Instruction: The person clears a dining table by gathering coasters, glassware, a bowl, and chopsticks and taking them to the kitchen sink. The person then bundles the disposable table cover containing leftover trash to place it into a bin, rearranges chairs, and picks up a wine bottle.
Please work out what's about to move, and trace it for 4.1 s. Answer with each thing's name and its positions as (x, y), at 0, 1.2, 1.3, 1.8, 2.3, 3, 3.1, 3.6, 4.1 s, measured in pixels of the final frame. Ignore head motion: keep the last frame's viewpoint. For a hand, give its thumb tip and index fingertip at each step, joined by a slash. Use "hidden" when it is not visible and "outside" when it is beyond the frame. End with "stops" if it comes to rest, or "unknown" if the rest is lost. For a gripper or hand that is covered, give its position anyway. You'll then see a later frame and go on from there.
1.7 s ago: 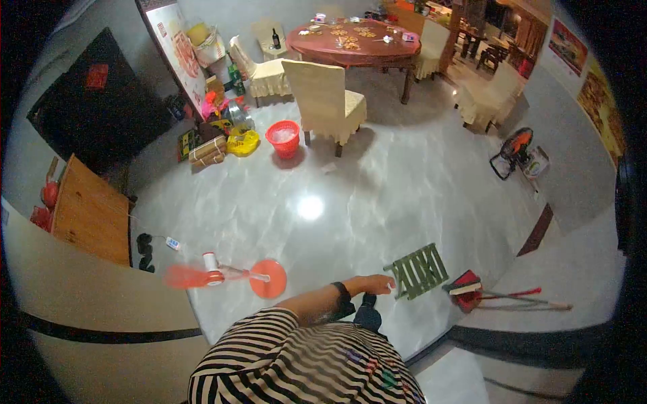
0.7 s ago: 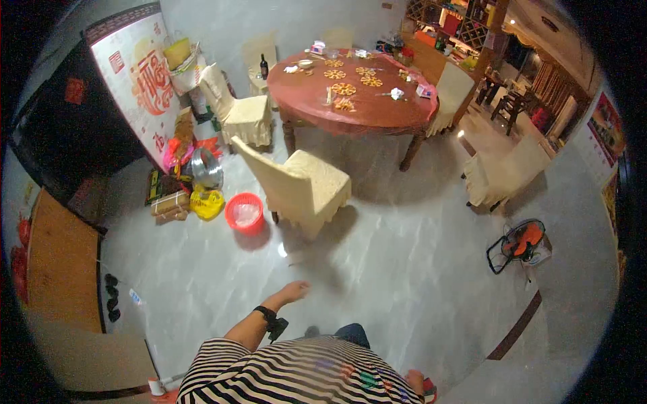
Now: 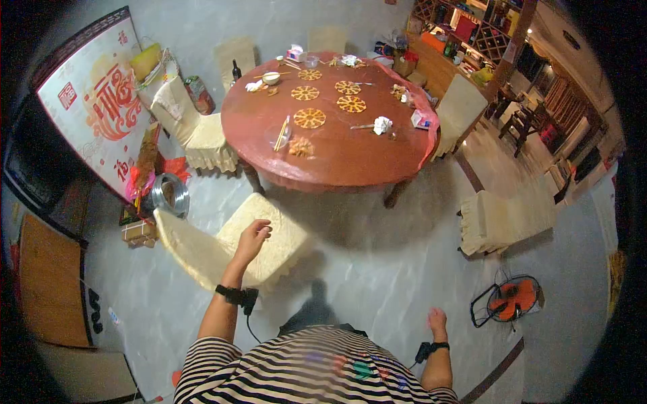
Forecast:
clear drinking glass: (390, 133) (390, 133) (392, 133) (404, 150) (453, 144) (429, 133) (428, 128) (421, 117) (437, 101)
pink and blue tissue pack: (421, 120) (421, 120) (421, 120) (421, 120) (421, 120) (423, 115) (422, 118) (419, 120) (442, 66)
left hand: (267, 229)/(269, 223) (357, 155)/(353, 152) (359, 156)/(354, 154) (405, 151)/(392, 139) (461, 149)/(453, 132) (444, 129)/(429, 127) (441, 122)/(426, 121) (434, 112)/(419, 111) (441, 96)/(430, 96)
right hand: (428, 312)/(428, 310) (396, 135)/(392, 129) (395, 133)/(394, 130) (414, 144)/(412, 144) (465, 141)/(462, 140) (430, 117)/(427, 113) (430, 116)/(428, 114) (419, 121)/(418, 121) (444, 72)/(443, 70)

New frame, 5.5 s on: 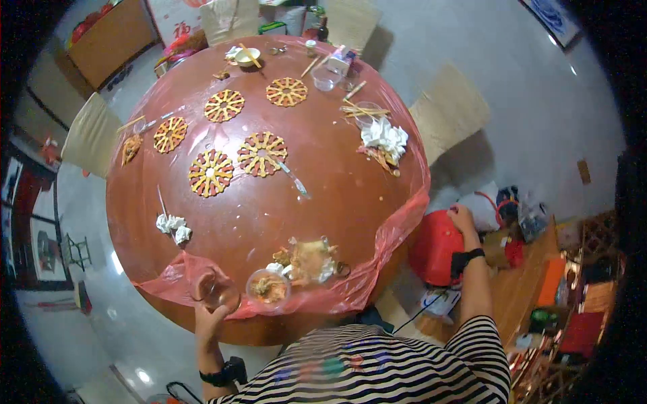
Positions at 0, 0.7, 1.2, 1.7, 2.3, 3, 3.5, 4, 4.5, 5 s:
clear drinking glass: (216, 293) (341, 280) (388, 224) (429, 215) (415, 224) (430, 157) (433, 179) (413, 103) (362, 63) (354, 64)
wrapped chopstick pair: hidden hidden hidden hidden (359, 108) (352, 91) (366, 96) hidden hidden hidden
left hand: (229, 306)/(210, 275) (360, 288)/(319, 267) (406, 223)/(375, 215) (442, 209)/(415, 211) (429, 221)/(397, 222) (442, 150)/(416, 162) (444, 173)/(421, 183) (423, 103)/(400, 97) (371, 66)/(353, 59) (362, 67)/(344, 60)
right hand: (449, 212)/(451, 207) (412, 132)/(411, 128) (389, 110)/(386, 103) (386, 112)/(387, 109) (378, 113)/(377, 111) (366, 90)/(360, 86) (377, 89)/(375, 87) (360, 49)/(359, 48) (344, 35)/(340, 36) (355, 50)/(343, 41)

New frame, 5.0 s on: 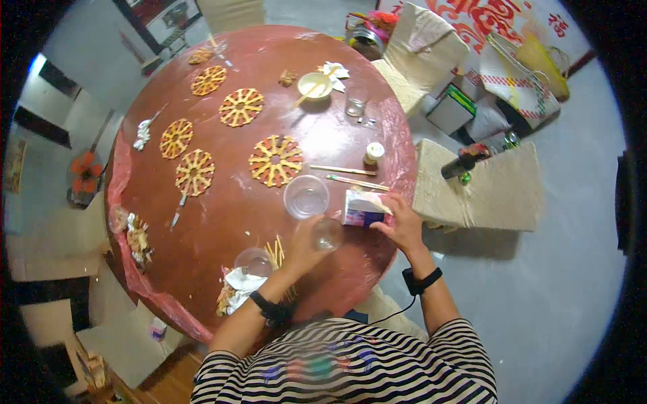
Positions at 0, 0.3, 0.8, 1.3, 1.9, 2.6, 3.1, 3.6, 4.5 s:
clear drinking glass: (326, 234) (326, 237) (333, 240) (335, 240) (360, 221) (333, 213) (358, 198) (423, 185) (372, 203)
clear drinking glass: (328, 236) (328, 240) (339, 239) (341, 243) (359, 234) (337, 224) (367, 209) (417, 202) (374, 215)
clear drinking glass: (356, 104) (356, 104) (356, 104) (356, 104) (356, 104) (356, 105) (439, 130) (441, 167) (436, 173)
pink and blue tissue pack: (366, 209) (367, 209) (374, 216) (395, 216) (446, 184) (451, 185) stops
wrapped chopstick pair: hidden hidden hidden hidden hidden (351, 98) (446, 129) (438, 162) (386, 139)
wrapped chopstick pair: hidden hidden hidden hidden hidden (352, 96) (446, 127) (438, 161) (389, 135)
left hand: (331, 249)/(321, 215) (332, 248)/(323, 216) (334, 253)/(327, 224) (342, 252)/(332, 222) (378, 228)/(352, 207) (360, 216)/(329, 199) (380, 205)/(354, 183) (437, 196)/(415, 172) (393, 204)/(364, 193)
right hand: (377, 226)/(386, 198) (383, 226)/(379, 187) (383, 243)/(388, 204) (408, 242)/(420, 202) (453, 196)/(460, 175) (367, 110)/(362, 102) (448, 140)/(447, 137) (441, 171)/(442, 170) (398, 148)/(393, 120)

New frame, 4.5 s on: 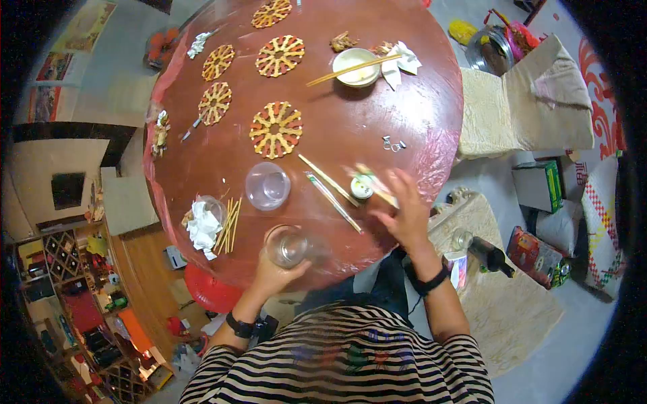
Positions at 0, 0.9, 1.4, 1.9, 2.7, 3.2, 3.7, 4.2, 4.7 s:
clear drinking glass: (287, 246) (323, 253) (290, 237) (275, 232) (265, 236) (231, 236) (282, 245) (350, 274) (375, 279)
clear drinking glass: (306, 249) (347, 255) (316, 235) (289, 226) (275, 233) (243, 240) (316, 268) (376, 295) (394, 299)
clear plastic bowl: (267, 186) (267, 186) (267, 186) (267, 186) (267, 186) (298, 196) (438, 290) (473, 287) (476, 284)
wrapped chopstick pair: (376, 187) (453, 239) (442, 238) (440, 240) (321, 169) (313, 165) (463, 282) (484, 297) (486, 290)
wrapped chopstick pair: (376, 187) (453, 239) (442, 238) (440, 240) (321, 169) (313, 165) (463, 282) (484, 297) (486, 290)
green-tipped wrapped chopstick pair: (335, 202) (335, 202) (335, 202) (335, 202) (323, 166) (315, 163) (463, 281) (483, 296) (484, 289)
wrapped chopstick pair: (329, 180) (329, 180) (329, 180) (329, 180) (323, 161) (317, 161) (463, 282) (484, 296) (485, 290)
left hand: (309, 263)/(289, 230) (341, 270)/(328, 233) (313, 248)/(290, 220) (294, 243)/(274, 213) (276, 250)/(264, 217) (248, 259)/(235, 224) (301, 275)/(289, 231) (369, 302)/(347, 255) (392, 308)/(367, 260)
right hand: (381, 207)/(392, 173) (444, 254)/(457, 245) (441, 257)/(450, 243) (428, 239)/(438, 227) (319, 194)/(327, 188) (310, 194)/(313, 185) (449, 294)/(452, 293) (471, 296)/(473, 300) (477, 289)/(479, 295)

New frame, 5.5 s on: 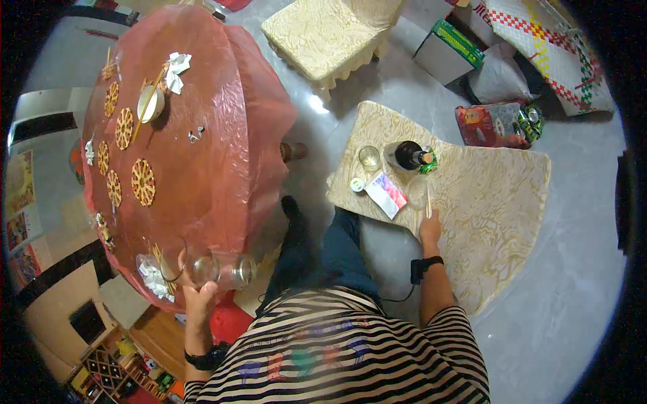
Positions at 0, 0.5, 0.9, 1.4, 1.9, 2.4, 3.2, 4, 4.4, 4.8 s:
clear drinking glass: (189, 264) (194, 271) (200, 284) (174, 316) (148, 323) (152, 308) (138, 337) (126, 331) (117, 339) (113, 337)
clear drinking glass: (235, 271) (240, 277) (231, 291) (193, 323) (157, 327) (156, 313) (140, 330) (130, 327) (122, 336) (117, 332)
round wooden lattice coaster: (143, 182) (143, 182) (143, 182) (143, 182) (143, 182) (143, 184) (159, 174) (109, 269) (113, 287) (112, 296)
wrapped chopstick pair: (429, 202) (432, 189) hidden hidden hidden hidden hidden hidden hidden hidden
wrapped chopstick pair: (429, 202) (432, 189) hidden hidden hidden hidden hidden hidden hidden hidden
green-tipped wrapped chopstick pair: (429, 202) (432, 189) hidden hidden hidden hidden hidden hidden hidden hidden
wrapped chopstick pair: (429, 202) (432, 189) hidden hidden hidden hidden hidden hidden hidden hidden
left hand: (213, 282)/(187, 248) (223, 289)/(192, 252) (223, 301)/(196, 264) (191, 326)/(168, 306) (159, 328)/(146, 317) (160, 316)/(151, 304) (141, 335)/(137, 330) (129, 330)/(125, 325) (121, 339)/(117, 336) (116, 336)/(114, 333)
right hand: (425, 216)/(433, 213) (437, 198)/(435, 190) (431, 220)/(436, 200) (362, 212)/(364, 197) (228, 168)/(233, 149) (144, 182)/(136, 165) (157, 169)/(158, 159) (104, 275)/(105, 268) (105, 288)/(104, 276) (106, 297)/(105, 287)

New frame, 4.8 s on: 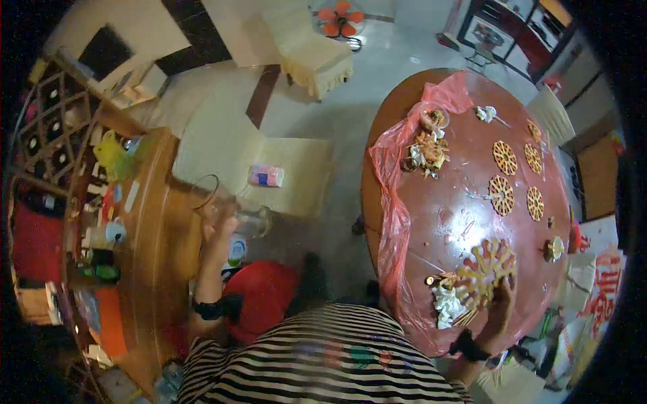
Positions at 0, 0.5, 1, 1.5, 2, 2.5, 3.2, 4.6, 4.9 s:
clear drinking glass: (212, 200) (238, 113) (349, 25) (426, 12) (405, 6) outside outside (522, 54) (539, 75)
clear drinking glass: (251, 220) (268, 140) (368, 58) (434, 37) (408, 19) outside outside (514, 58) (532, 76)
round wooden lattice coaster: (485, 274) (434, 258) (442, 238) (456, 241) (437, 116) (432, 59) (462, 67) (507, 163) (537, 161)
left hand: (234, 219)/(225, 198) (247, 134)/(247, 112) (357, 45)/(356, 31) (428, 22)/(429, 18) (405, 12)/(408, 10) outside outside (517, 52)/(520, 60) (536, 71)/(538, 80)
right hand: (503, 277)/(504, 266) (457, 258)/(460, 250) (461, 243)/(463, 238) (472, 251)/(475, 251) (456, 115)/(458, 123) (446, 56)/(448, 61) (466, 69)/(467, 70) (511, 158)/(511, 165) (540, 155)/(542, 162)

